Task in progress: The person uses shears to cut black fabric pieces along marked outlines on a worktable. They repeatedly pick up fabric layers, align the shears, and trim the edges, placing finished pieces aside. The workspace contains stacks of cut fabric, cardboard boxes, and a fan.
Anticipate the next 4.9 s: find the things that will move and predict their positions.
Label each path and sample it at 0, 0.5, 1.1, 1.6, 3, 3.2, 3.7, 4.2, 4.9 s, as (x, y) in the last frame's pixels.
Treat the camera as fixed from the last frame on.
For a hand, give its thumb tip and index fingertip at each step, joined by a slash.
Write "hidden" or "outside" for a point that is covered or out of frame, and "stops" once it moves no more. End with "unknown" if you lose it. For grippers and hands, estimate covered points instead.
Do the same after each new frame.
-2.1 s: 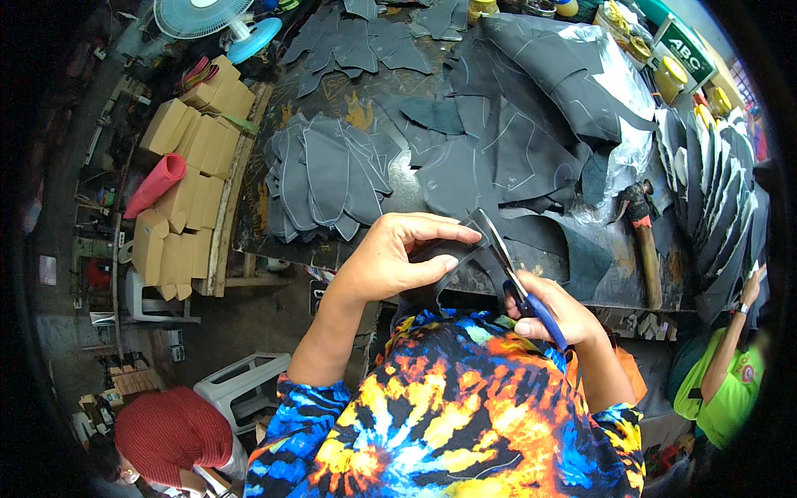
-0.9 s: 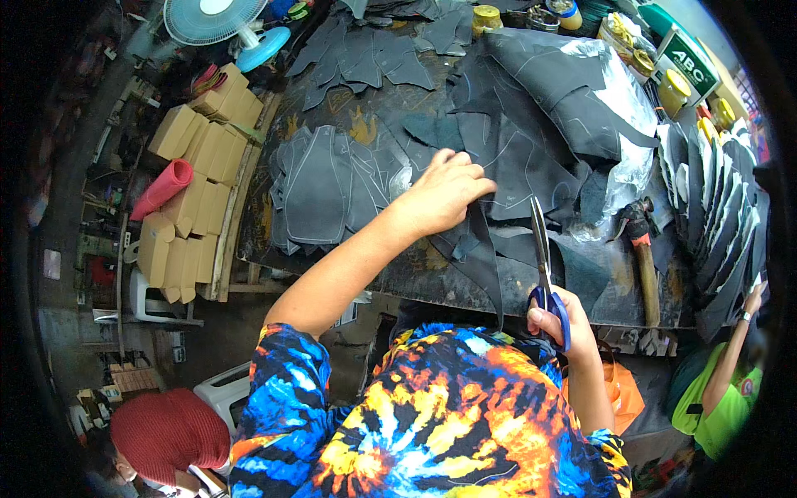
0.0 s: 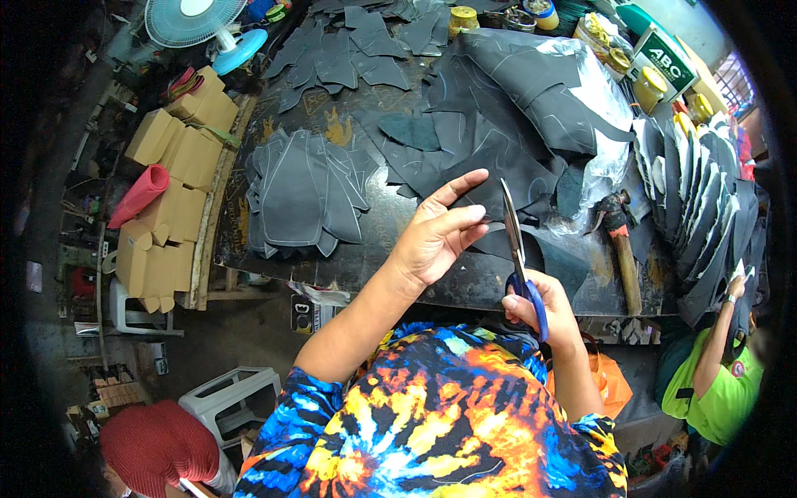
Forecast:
blue-handled shears: (519, 264) (520, 254) (522, 247) (532, 264) (537, 284) (540, 267) (542, 286) (546, 277) (545, 260)
black fabric piece marked 12: (488, 184) (481, 184) (480, 185) (490, 166) (513, 194) stops
left hand: (476, 213)/(480, 174) (506, 208)/(486, 154) (507, 215)/(493, 166) (507, 208)/(485, 142) (513, 240)/(497, 185) (503, 219)/(489, 173) (506, 221)/(495, 176) (502, 220)/(496, 174) (501, 216)/(491, 178)
right hand: (500, 301)/(514, 304) (491, 280)/(495, 269) (498, 265)/(498, 264) (515, 303)/(510, 289) (505, 276)/(513, 276) (508, 284)/(513, 282) (504, 282)/(507, 266) (521, 288)/(517, 277) (510, 285)/(518, 284)

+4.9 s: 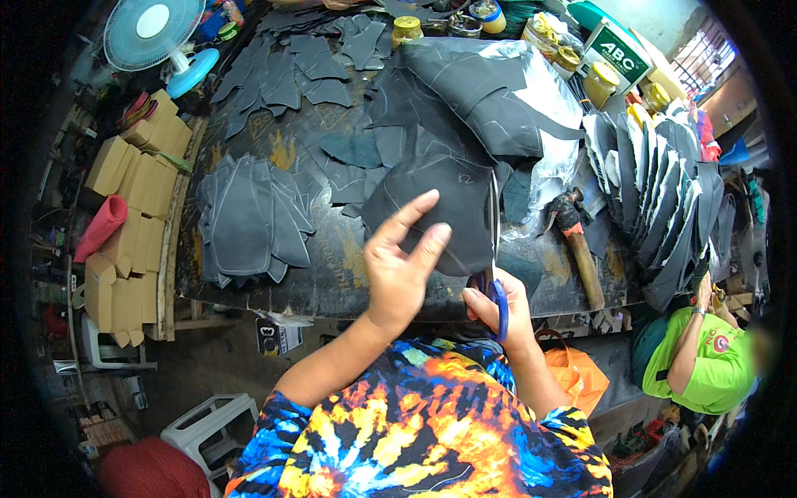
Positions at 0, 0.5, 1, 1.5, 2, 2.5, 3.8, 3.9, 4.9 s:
blue-handled shears: (494, 268) (483, 264) (489, 270) (471, 296) (470, 293) (482, 312) (464, 294) (464, 294) (515, 221)
black fabric piece marked 12: (440, 212) (418, 210) (414, 209) (405, 235) (403, 251) (424, 263) (393, 296) (393, 296) (447, 237)
left hand: (443, 230)/(430, 193) (427, 228)/(414, 172) (422, 226)/(398, 164) (413, 249)/(416, 185) (408, 246)/(412, 189) (421, 258)/(416, 192) (415, 288)/(425, 268) (415, 288)/(424, 268) (423, 262)/(399, 201)
right hand: (461, 296)/(469, 294) (459, 309)/(467, 294) (464, 303)/(478, 303) (466, 344)/(473, 324) (460, 335)/(474, 329) (452, 330)/(445, 313) (453, 333)/(471, 325) (454, 332)/(472, 326) (470, 245)/(474, 242)

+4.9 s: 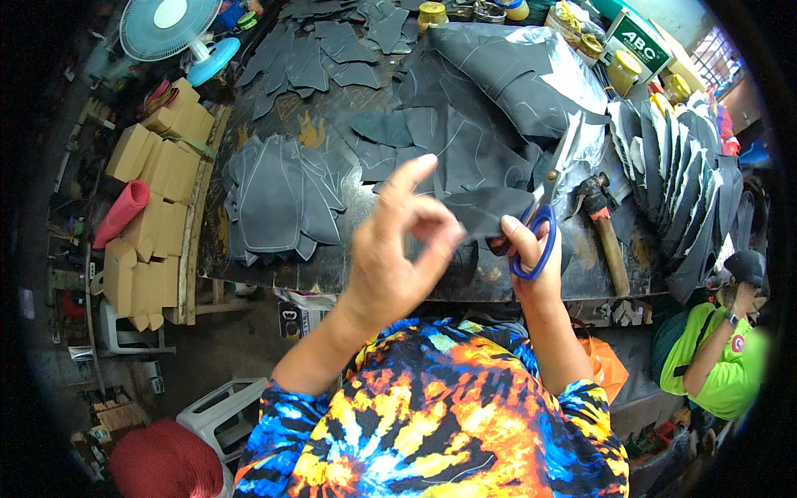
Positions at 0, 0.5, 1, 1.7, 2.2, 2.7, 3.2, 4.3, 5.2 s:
blue-handled shears: (545, 199) (512, 239) (477, 250) (486, 268) (485, 262) (487, 264) (489, 267) (497, 244) (535, 232)
black fabric piece marked 12: (479, 212) (425, 148) (425, 151) (423, 174) (431, 185) (434, 205) (443, 228) (473, 245) (274, 177)
black fabric piece with traced lines: (436, 147) (436, 147) (436, 147) (436, 147) (436, 147) (436, 147) (436, 147) (436, 147) (431, 188)
left hand: (456, 236)/(434, 172) (447, 199)/(417, 145) (453, 202)/(420, 144) (426, 190)/(417, 151) (437, 198)/(425, 154) (446, 217)/(441, 157) (449, 220)/(440, 166) (477, 250)/(470, 195) (447, 168)/(428, 133)
right hand: (501, 222)/(504, 220) (492, 271)/(490, 265) (454, 290)/(468, 278) (467, 304)/(483, 301) (463, 301)/(478, 298) (475, 309)/(486, 295) (471, 304)/(485, 300) (470, 291)/(469, 275) (505, 250)/(515, 256)

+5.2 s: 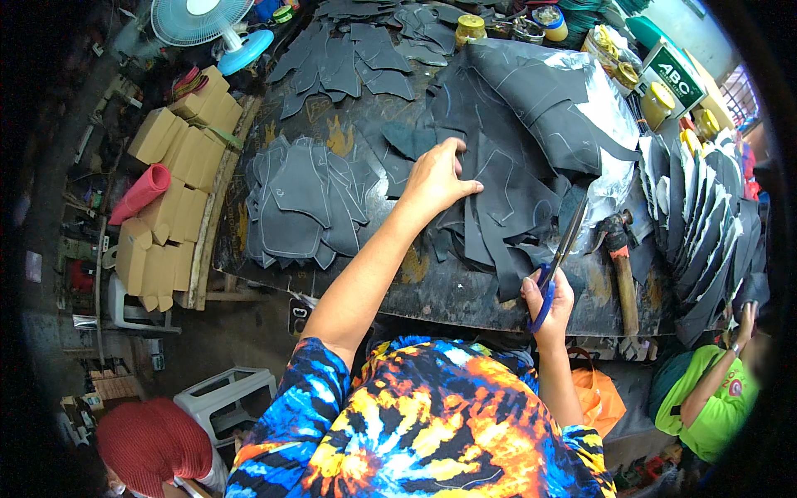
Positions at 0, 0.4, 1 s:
black fabric piece with traced lines: (458, 209) (457, 212) (444, 237)
left hand: (476, 189)/(461, 151) (475, 203)/(458, 182) (436, 261)/(462, 230)

